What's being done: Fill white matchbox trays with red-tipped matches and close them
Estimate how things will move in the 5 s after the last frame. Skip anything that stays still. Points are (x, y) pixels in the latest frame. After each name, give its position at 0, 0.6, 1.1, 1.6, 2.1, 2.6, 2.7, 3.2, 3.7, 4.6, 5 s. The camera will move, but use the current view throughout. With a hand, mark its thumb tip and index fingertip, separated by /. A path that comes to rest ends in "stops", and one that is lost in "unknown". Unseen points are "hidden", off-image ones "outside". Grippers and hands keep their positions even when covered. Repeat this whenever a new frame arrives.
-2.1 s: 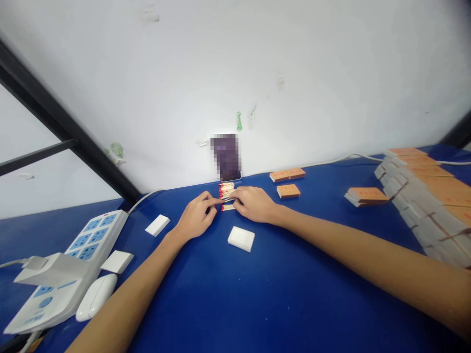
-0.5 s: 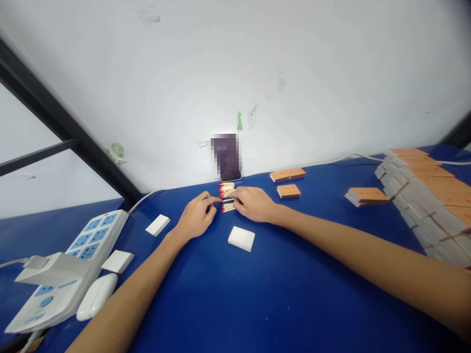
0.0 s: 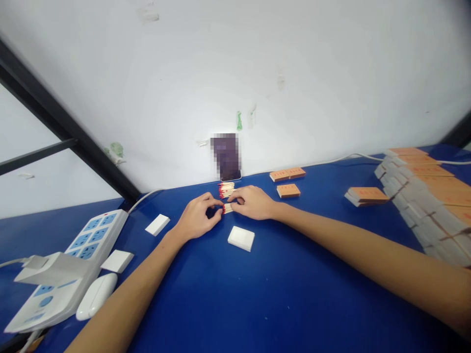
small bunch of red-tipped matches: (228, 208) (229, 209) (229, 209) (228, 209) (228, 210) (229, 210) (228, 208) (228, 207) (229, 205) (238, 235) (238, 236)
left hand: (220, 209)/(224, 207) (225, 213)/(225, 209) (224, 212)/(226, 209) (225, 212)/(228, 209) (225, 211)/(224, 212) (226, 211)/(226, 210) (226, 210)/(226, 210) (225, 208)/(224, 212) (225, 208)/(223, 211) (234, 238)/(236, 240) (234, 246)/(236, 239)
right hand: (231, 205)/(228, 204) (230, 210)/(229, 212) (230, 210)/(225, 210) (230, 211)/(227, 211) (229, 209)/(235, 209) (231, 210)/(234, 208) (232, 210)/(235, 207) (231, 209)/(233, 207) (229, 210)/(232, 210) (247, 240)/(259, 240) (247, 240)/(258, 237)

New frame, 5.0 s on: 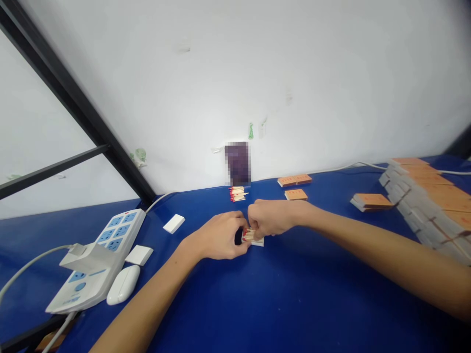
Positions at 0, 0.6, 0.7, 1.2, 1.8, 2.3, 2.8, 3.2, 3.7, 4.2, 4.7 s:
white matchbox tray: (253, 237) (254, 235) (254, 235) (253, 229) (251, 222) (252, 223) stops
small bunch of red-tipped matches: (249, 235) (251, 238) (251, 238) (253, 232) (251, 226) (254, 226) (252, 229) stops
left hand: (247, 243)/(249, 237) (248, 242)/(248, 240) (247, 243)/(247, 240) (250, 237)/(247, 233) (250, 231)/(245, 224) (250, 232)/(245, 224) (250, 234)/(245, 222) (228, 209)/(229, 202) (227, 199)/(228, 200) (229, 203)/(227, 208) (229, 202)/(230, 207)
right hand: (259, 238)/(270, 235) (263, 237)/(269, 243) (261, 236)/(268, 242) (263, 227)/(265, 235) (252, 222)/(260, 225) (251, 220)/(260, 224) (249, 195)/(250, 201) (247, 193)/(247, 188) (243, 200)/(240, 199) (245, 201)/(243, 201) (246, 201)/(245, 202)

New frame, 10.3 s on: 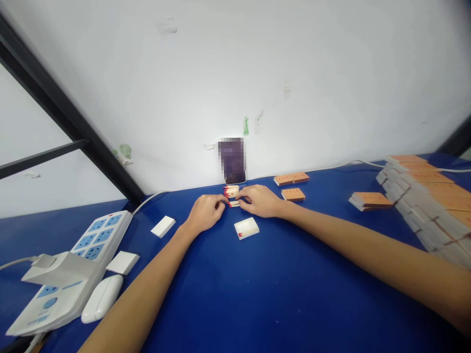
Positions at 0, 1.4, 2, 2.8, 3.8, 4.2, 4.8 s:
left hand: (221, 204)/(229, 204) (226, 206)/(231, 204) (220, 202)/(227, 198) (221, 201)/(227, 194) stops
right hand: (240, 202)/(236, 202) (241, 202)/(238, 204) (242, 199)/(235, 197) (244, 195)/(243, 194) stops

